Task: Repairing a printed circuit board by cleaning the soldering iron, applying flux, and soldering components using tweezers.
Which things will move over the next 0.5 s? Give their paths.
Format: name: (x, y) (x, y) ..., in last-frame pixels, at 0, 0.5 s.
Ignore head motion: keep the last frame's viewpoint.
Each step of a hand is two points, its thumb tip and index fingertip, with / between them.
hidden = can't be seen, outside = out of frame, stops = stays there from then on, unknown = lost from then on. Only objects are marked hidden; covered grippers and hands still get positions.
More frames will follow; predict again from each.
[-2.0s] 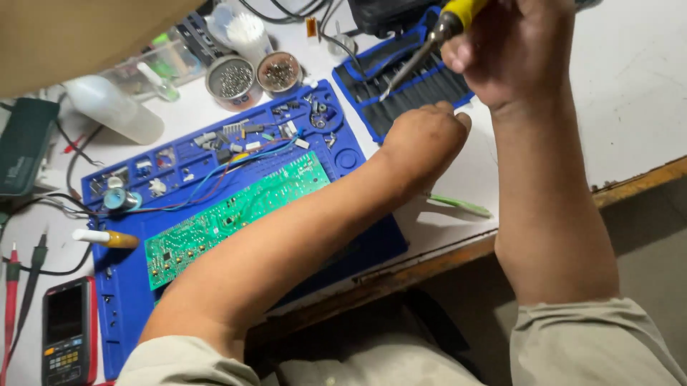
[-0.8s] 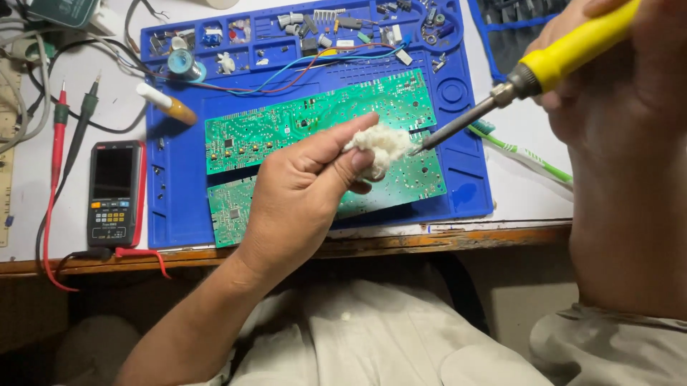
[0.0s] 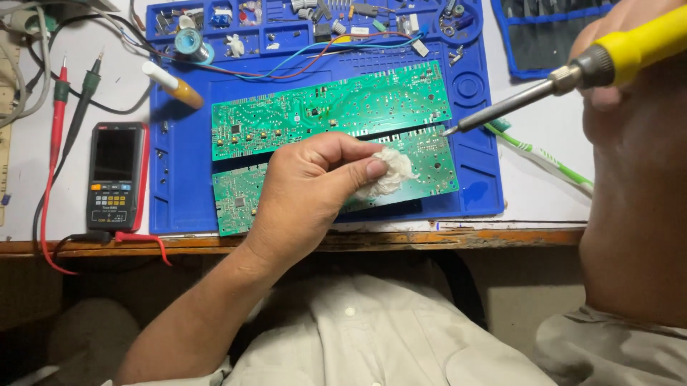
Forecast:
yellow and blue soldering iron: (639, 47) (522, 85)
left hand: (386, 163)/(387, 152) (374, 187)/(384, 134)
right hand: outside/(609, 35) (626, 44)/(565, 51)

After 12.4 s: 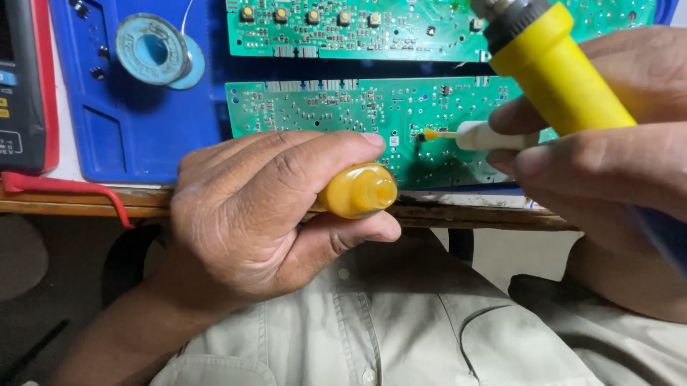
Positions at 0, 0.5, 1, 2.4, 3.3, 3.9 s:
yellow and blue soldering iron: hidden hidden outside (580, 131) (671, 138) (589, 144)
small amber flux bottle: (357, 191) (364, 193) (382, 196) (436, 230) (462, 240) (465, 244)
white flux brush cap: hidden hidden (525, 174) (500, 217) (551, 249) (523, 243)
left hand: (395, 233)/(368, 145) (400, 223)/(375, 152) (414, 220)/(388, 168) (419, 212)/(432, 203) (466, 250)/(478, 215) (455, 241)/(466, 224)

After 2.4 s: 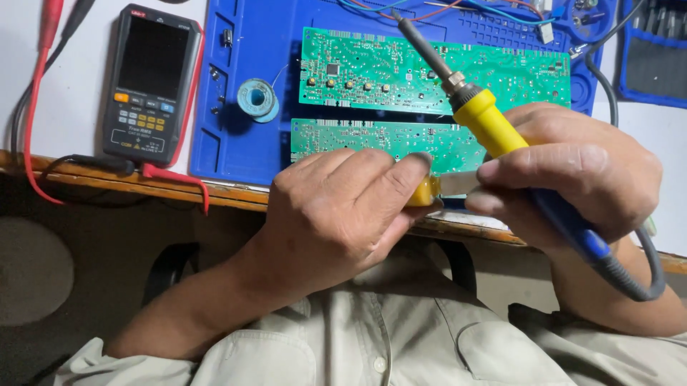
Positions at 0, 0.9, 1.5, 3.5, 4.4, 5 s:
yellow and blue soldering iron: (494, 131) (520, 124) (492, 132) (652, 129) (537, 187) (549, 202)
small amber flux bottle: (422, 191) (435, 192) (438, 198) hidden hidden hidden
white flux brush cap: (459, 183) (481, 188) (469, 191) hidden hidden hidden
green circuit board with a row of yellow buttons: (429, 74) (429, 74) (429, 74) (429, 74) (449, 90) (449, 96)
left hand: (413, 185)/(417, 169) (440, 203)/(441, 171) (434, 202)/(436, 178) (298, 53)/(276, 24) (368, 130)/(380, 45) (371, 136)/(389, 37)
right hand: (475, 201)/(498, 166) (491, 213)/(516, 174) (481, 197)/(502, 169) outside/(680, 185) (550, 214)/(569, 197) (547, 232)/(562, 221)

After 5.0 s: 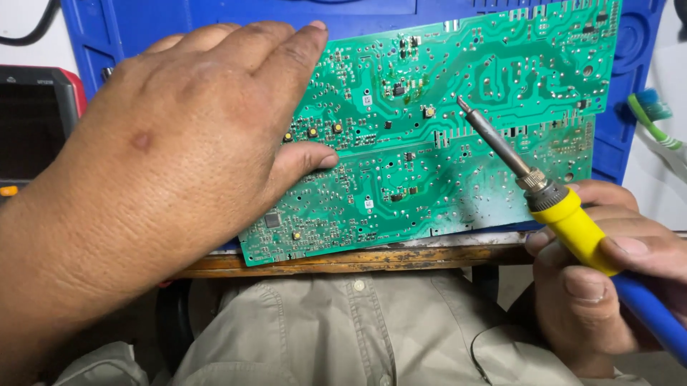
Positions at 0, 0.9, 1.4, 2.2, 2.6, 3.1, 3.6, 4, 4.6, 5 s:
yellow and blue soldering iron: (580, 233) (564, 276) (539, 304) (518, 318) (518, 323) (519, 320) (508, 327) (498, 329) stops
green circuit board with a row of yellow buttons: (427, 84) (406, 106) stops
left hand: (326, 174)/(315, 32) (361, 246)/(376, 232) (371, 251)/(382, 233) (358, 268)/(376, 246) (358, 267)/(376, 246) (362, 263)/(376, 244) (370, 263)/(377, 247) stops
right hand: (576, 279)/(598, 263) (588, 315)/(608, 302) (562, 341)/(556, 332) (518, 360)/(536, 345) (520, 367)/(534, 355) (522, 366)/(544, 348) (508, 369)/(522, 356) (494, 368)/(512, 348) (489, 363)/(509, 347) (488, 363)/(510, 355)

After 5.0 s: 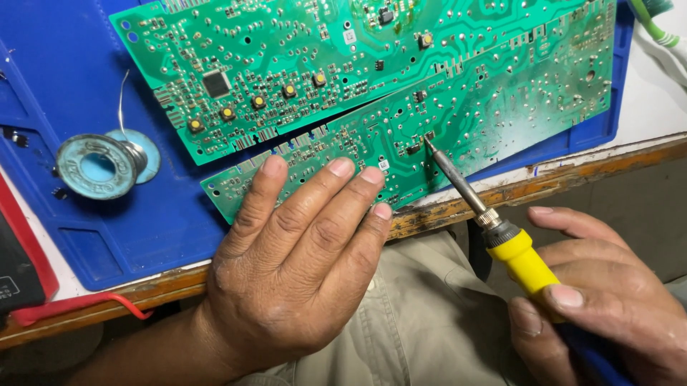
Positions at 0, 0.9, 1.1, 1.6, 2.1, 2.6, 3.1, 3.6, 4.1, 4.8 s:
yellow and blue soldering iron: (527, 267) (541, 253) (545, 259) (543, 257) (544, 252) (535, 261) (526, 265) (523, 262) (524, 260) (536, 259)
right hand: (526, 303)/(555, 292) (541, 296)/(569, 280) (548, 303)/(571, 291) (552, 303)/(575, 288) (548, 298)/(573, 280) (541, 306)/(562, 292) (529, 305)/(554, 293) (527, 303)/(551, 286) (525, 302)/(553, 284) (538, 301)/(567, 288)

